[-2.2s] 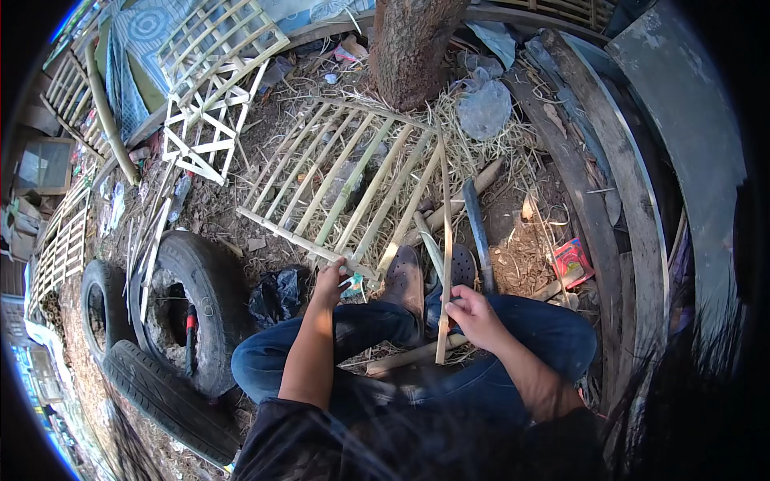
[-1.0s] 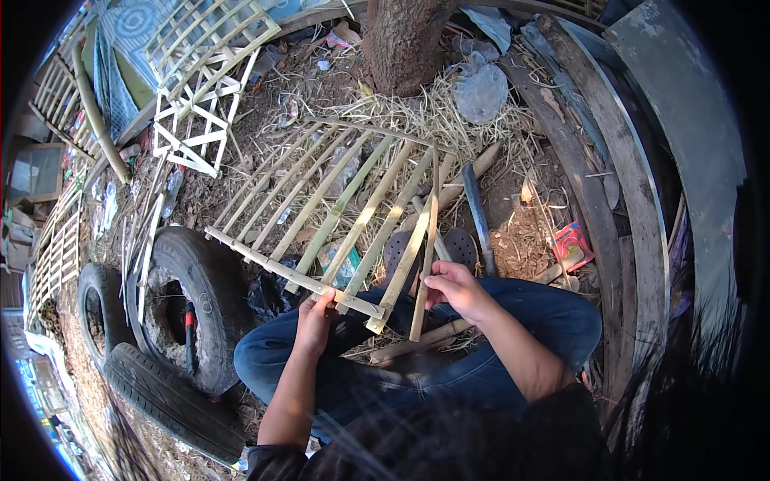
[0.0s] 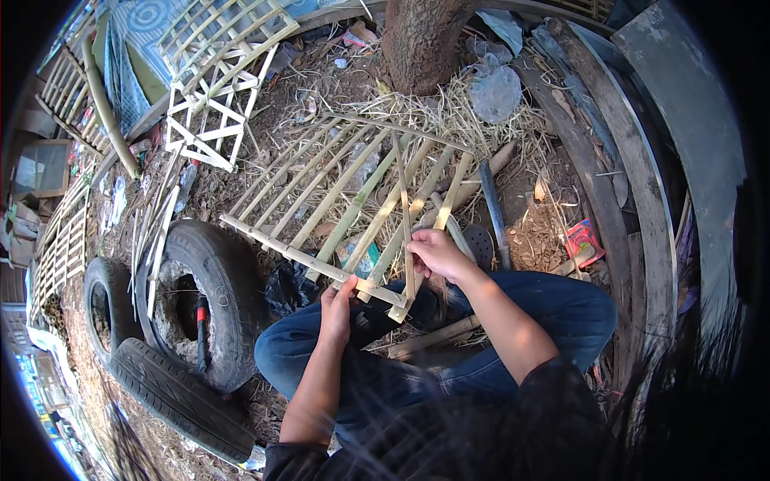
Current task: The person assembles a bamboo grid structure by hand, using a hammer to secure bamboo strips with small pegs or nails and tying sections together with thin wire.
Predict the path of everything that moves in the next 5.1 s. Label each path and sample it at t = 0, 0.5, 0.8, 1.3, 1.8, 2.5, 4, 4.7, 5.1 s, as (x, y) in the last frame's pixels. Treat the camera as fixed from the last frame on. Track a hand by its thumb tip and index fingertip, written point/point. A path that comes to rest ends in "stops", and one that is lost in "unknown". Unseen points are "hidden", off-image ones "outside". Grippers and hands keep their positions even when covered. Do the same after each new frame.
bamboo slat grid panel: (354, 208) (365, 198) (368, 198) (363, 203) (356, 205) stops

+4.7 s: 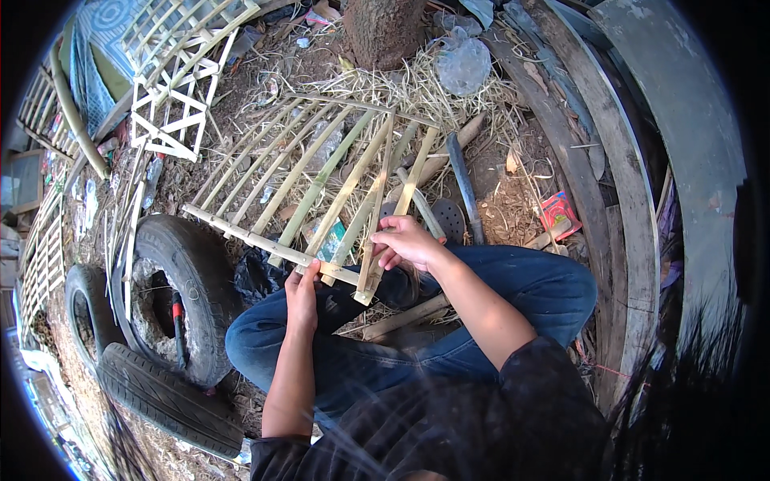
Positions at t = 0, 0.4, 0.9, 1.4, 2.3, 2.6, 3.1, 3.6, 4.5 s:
loose bamboo strip: (378, 202) (380, 200) (382, 199) (382, 198) (379, 198) (383, 193) (386, 193) (389, 197) (424, 207)
right hand: (374, 236)/(374, 237) (376, 235)/(377, 241) (376, 230)/(378, 241) (422, 266)/(423, 258) (406, 274)/(412, 258) (399, 248)/(408, 249) (379, 207)/(394, 209) (379, 222)/(385, 231) (465, 465)/(406, 346)

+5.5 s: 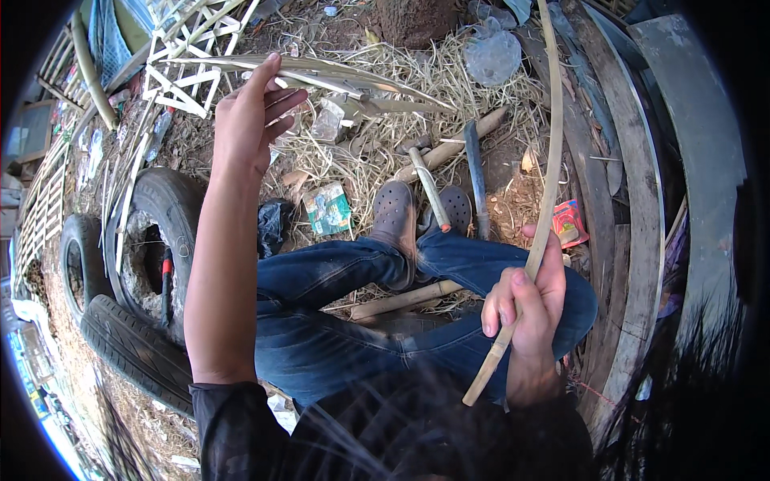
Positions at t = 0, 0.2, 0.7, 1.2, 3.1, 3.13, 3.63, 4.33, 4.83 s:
bamboo slat grid panel: (322, 82) (338, 80) (307, 104) (292, 123) (282, 134) (277, 133) (271, 133) (278, 136) (279, 140)
loose bamboo strip: (550, 192) (562, 195) (557, 209) (531, 201) (357, 193) (352, 190) (324, 170) stops
left hand: (281, 60)/(283, 78) (306, 58)/(303, 84) (218, 116)/(228, 121) (184, 180)/(197, 185) (215, 176)/(234, 175) (215, 172)/(234, 171) (214, 155)/(235, 157) (215, 156)/(235, 156) (213, 156)/(241, 156)
right hand: (518, 269)/(528, 226) (528, 272)/(537, 230) (530, 269)/(535, 230) (517, 252)/(512, 225) (346, 185)/(352, 186) (342, 181)/(349, 182) (325, 147)/(318, 151) (323, 134)/(322, 140) (325, 132)/(325, 137)

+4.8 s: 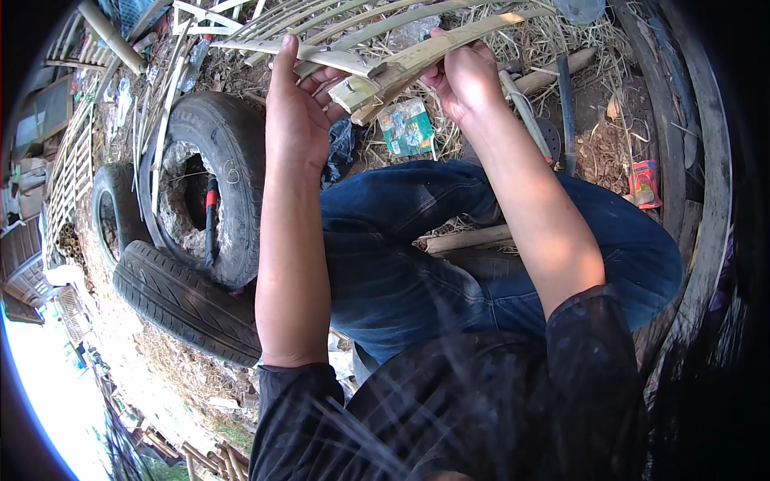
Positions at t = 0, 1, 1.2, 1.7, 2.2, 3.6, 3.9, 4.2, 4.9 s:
bamboo slat grid panel: (375, 29) (383, 41) (388, 43) (420, 22) (420, 29) outside outside outside (416, 18)
loose bamboo strip: (427, 70) (438, 74) (447, 74) (484, 47) (503, 49) (422, 25) (372, 20) outside (489, 68)
left hand: (284, 42)/(319, 49) (357, 111)/(390, 151) (380, 112)/(417, 146) (404, 142)/(438, 175) (439, 161)/(457, 187) (311, 80)/(374, 112) (260, 84)/(312, 117) (214, 85)/(249, 112) (412, 137)/(426, 168)
right hand: (434, 28)/(433, 34) (441, 21)/(454, 24) (446, 21)/(460, 24) (492, 43)/(468, 40) (483, 73)/(483, 67) outside outside outside (488, 61)/(476, 41)

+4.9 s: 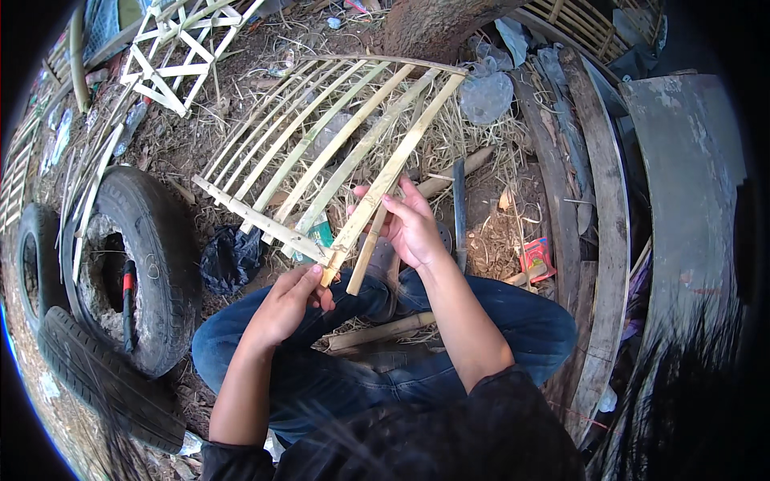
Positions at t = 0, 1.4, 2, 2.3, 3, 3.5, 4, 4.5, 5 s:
bamboo slat grid panel: (331, 150) (314, 152) (314, 153) (314, 154) (306, 156) (326, 158) (337, 158) (320, 161) (304, 132)
loose bamboo strip: (387, 198) (398, 183) (397, 182) (399, 182) (393, 192) (417, 172) (423, 171) (420, 163) (411, 152)
left hand: (316, 265)/(328, 290) (351, 266)/(356, 291) (354, 265)/(356, 291) (355, 267)/(357, 291) (358, 271)/(356, 292) (275, 223)/(277, 252) (291, 225)/(290, 224) (290, 226)/(285, 220) (275, 207)/(263, 202)
right hand: (387, 194)/(379, 172) (396, 210)/(391, 181) (395, 205)/(393, 179) (396, 205)/(393, 178) (403, 198)/(390, 195) (415, 192)/(408, 181) (419, 192)/(415, 176) (421, 183)/(415, 168) (412, 175)/(404, 157)

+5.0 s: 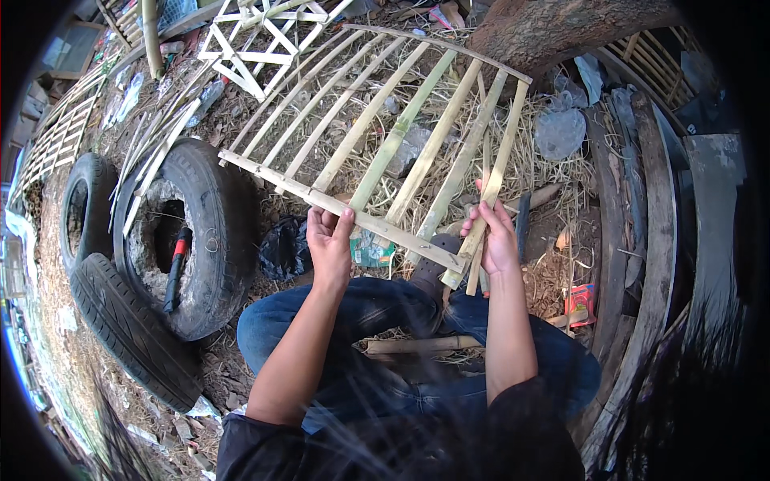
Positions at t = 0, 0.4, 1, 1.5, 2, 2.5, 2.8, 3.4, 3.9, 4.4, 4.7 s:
bamboo slat grid panel: (387, 142) (370, 126) (378, 118) (375, 122) (360, 132) (384, 122) (386, 119) (373, 137) (360, 119) (367, 126) (365, 128)
loose bamboo strip: (486, 180) (447, 146) (447, 143) (443, 143) (414, 170) (422, 161) (433, 155) (443, 160) (428, 133) (423, 162) (427, 156)
gray stone block: (411, 148) (411, 148) (413, 144) (395, 186) (388, 191) stops
left hand: (349, 209)/(336, 202) (383, 227)/(375, 215) (401, 180)/(380, 162) (393, 222)/(361, 208) (395, 259)/(361, 240) (370, 239)/(380, 200) (363, 184)/(356, 156) (359, 189)/(342, 191) (357, 160)/(342, 161) (353, 174)/(342, 176) (394, 227)/(359, 217)
right hand: (484, 203)/(478, 183) (446, 155)/(441, 147) (447, 146)/(439, 138) (442, 145)/(438, 140) (408, 182)/(406, 182) (416, 158)/(412, 160) (428, 156)/(421, 157) (440, 185)/(431, 183) (429, 143)/(420, 145) (425, 168)/(415, 167) (428, 162)/(418, 162)

